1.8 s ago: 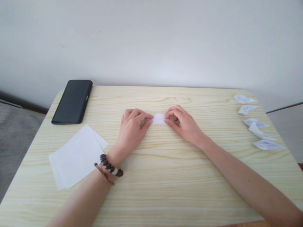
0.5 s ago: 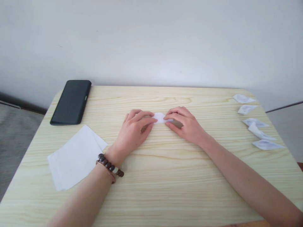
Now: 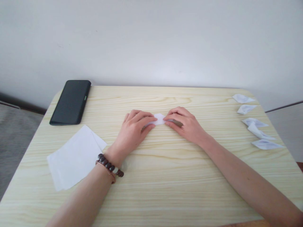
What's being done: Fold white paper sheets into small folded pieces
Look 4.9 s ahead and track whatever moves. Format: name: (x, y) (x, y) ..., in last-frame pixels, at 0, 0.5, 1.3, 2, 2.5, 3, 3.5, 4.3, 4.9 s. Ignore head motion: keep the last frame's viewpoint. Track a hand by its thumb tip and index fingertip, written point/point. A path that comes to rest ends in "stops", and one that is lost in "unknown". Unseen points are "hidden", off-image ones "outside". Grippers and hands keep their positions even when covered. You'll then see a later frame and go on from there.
white folded origami paper: (160, 119) (159, 120) (159, 124) (158, 127) (160, 125) (159, 124) (159, 128) (159, 126) (160, 129)
left hand: (153, 124)/(157, 120) (155, 125)/(157, 119) (157, 125)/(158, 124) (158, 128)/(161, 129) (156, 125)/(157, 126) (152, 123)/(155, 125) (155, 131)/(161, 127) (154, 125)/(157, 127) (158, 130)/(160, 130)
right hand: (167, 123)/(164, 121) (166, 125)/(163, 122) (168, 126)/(163, 126) (166, 131)/(163, 130) (167, 127)/(166, 128) (168, 128)/(166, 128) (166, 129)/(165, 130) (167, 131)/(165, 131) (166, 131)/(165, 132)

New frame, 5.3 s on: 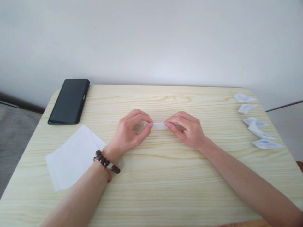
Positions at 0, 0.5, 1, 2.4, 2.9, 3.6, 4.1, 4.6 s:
white folded origami paper: (159, 126) (160, 129) (158, 125) (160, 127) (157, 124) (156, 121) (159, 119) (159, 122)
left hand: (152, 125)/(153, 126) (158, 130)/(160, 131) (151, 123)/(152, 126) (150, 123)/(154, 125) (145, 116)/(146, 120) (142, 113)/(142, 119) (151, 120)/(148, 106) (157, 126)/(159, 123)
right hand: (168, 125)/(166, 126) (165, 131)/(163, 132) (172, 123)/(167, 124) (168, 126)/(168, 129) (170, 125)/(171, 130) (170, 126)/(165, 118) (170, 122)/(166, 119) (167, 126)/(167, 119)

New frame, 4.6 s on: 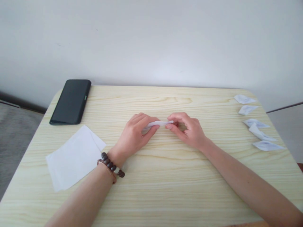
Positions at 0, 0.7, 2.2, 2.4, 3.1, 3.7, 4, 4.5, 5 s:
white folded origami paper: (160, 123) (163, 124) (151, 131) (152, 129) (157, 124) (161, 120) stops
left hand: (158, 126)/(160, 124) (157, 127)/(160, 126) (159, 129)/(159, 130) (161, 130)/(161, 131) (161, 130)/(162, 130) (153, 122)/(154, 122) (153, 120)/(152, 118) (154, 121)/(150, 119) (154, 122)/(155, 120)
right hand: (168, 126)/(168, 120) (167, 130)/(168, 128) (164, 131)/(163, 129) (166, 130)/(165, 130) (165, 129)/(165, 128) (169, 123)/(169, 119) (169, 124)/(168, 123) (169, 124)/(169, 123) (168, 125)/(168, 125)

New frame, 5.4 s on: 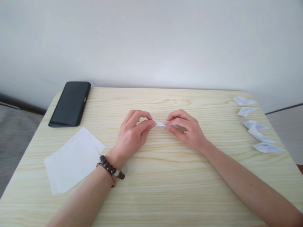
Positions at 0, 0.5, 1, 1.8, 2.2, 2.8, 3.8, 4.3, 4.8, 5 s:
white folded origami paper: (161, 124) (161, 124) (160, 124) (166, 126) (164, 127) (165, 120) (162, 116) (162, 115) stops
left hand: (152, 125)/(156, 125) (152, 124)/(156, 125) (154, 125)/(156, 121) (156, 129)/(161, 130) (160, 131)/(160, 128) (152, 124)/(154, 126) (150, 120)/(149, 120) (150, 121)/(147, 120) (151, 115)/(150, 116) (154, 118)/(153, 120)
right hand: (168, 128)/(166, 128) (168, 129)/(166, 129) (168, 129)/(163, 127) (167, 128)/(167, 125) (169, 130)/(166, 129) (173, 120)/(173, 119) (173, 120)/(174, 118) (173, 118)/(177, 117) (175, 114)/(177, 114) (175, 115)/(176, 115)

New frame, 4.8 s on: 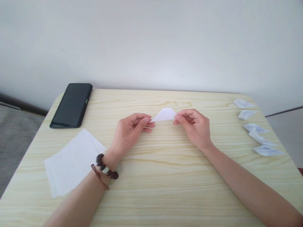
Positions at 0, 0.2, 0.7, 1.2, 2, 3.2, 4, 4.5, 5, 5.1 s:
white folded origami paper: (165, 115) (165, 116) (162, 118) (160, 132) (150, 134) (151, 137) (158, 125) (166, 117) stops
left hand: (152, 118)/(151, 119) (155, 121)/(154, 122) (151, 122)/(152, 124) (160, 134)/(158, 135) (161, 134)/(161, 141) (162, 139)/(162, 142) (160, 131)/(158, 124) (151, 116)/(153, 118) (156, 124)/(152, 119) (157, 124)/(154, 117)
right hand: (176, 117)/(178, 117) (176, 118)/(177, 117) (174, 121)/(177, 120) (167, 131)/(170, 127) (168, 136)/(164, 137) (167, 140)/(169, 145) (173, 129)/(175, 137) (180, 120)/(182, 130) stops

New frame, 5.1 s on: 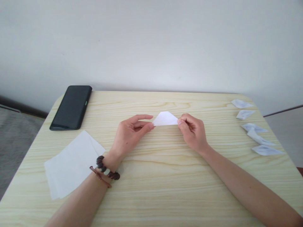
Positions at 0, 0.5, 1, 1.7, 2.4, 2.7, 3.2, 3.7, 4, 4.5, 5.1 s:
white folded origami paper: (165, 119) (163, 131) (165, 130) (165, 132) (160, 134) (161, 136) (164, 135) (162, 132) (163, 131) (163, 134) (163, 131)
left hand: (155, 125)/(153, 118) (163, 138)/(163, 125) (163, 139)/(164, 127) (159, 134)/(162, 126) (158, 134)/(160, 127) (161, 135)/(164, 128) (164, 134)/(163, 125) (161, 134)/(163, 123) (159, 133)/(164, 122) (160, 129)/(163, 123) (160, 127)/(162, 122)
right hand: (179, 121)/(183, 130) (172, 129)/(177, 137) (166, 136)/(169, 136) (168, 128)/(177, 139) (167, 134)/(168, 134) (166, 138)/(164, 132) (170, 133)/(165, 130) (174, 131)/(162, 131) (174, 131)/(163, 130) (173, 132)/(162, 133) (169, 130)/(168, 126)

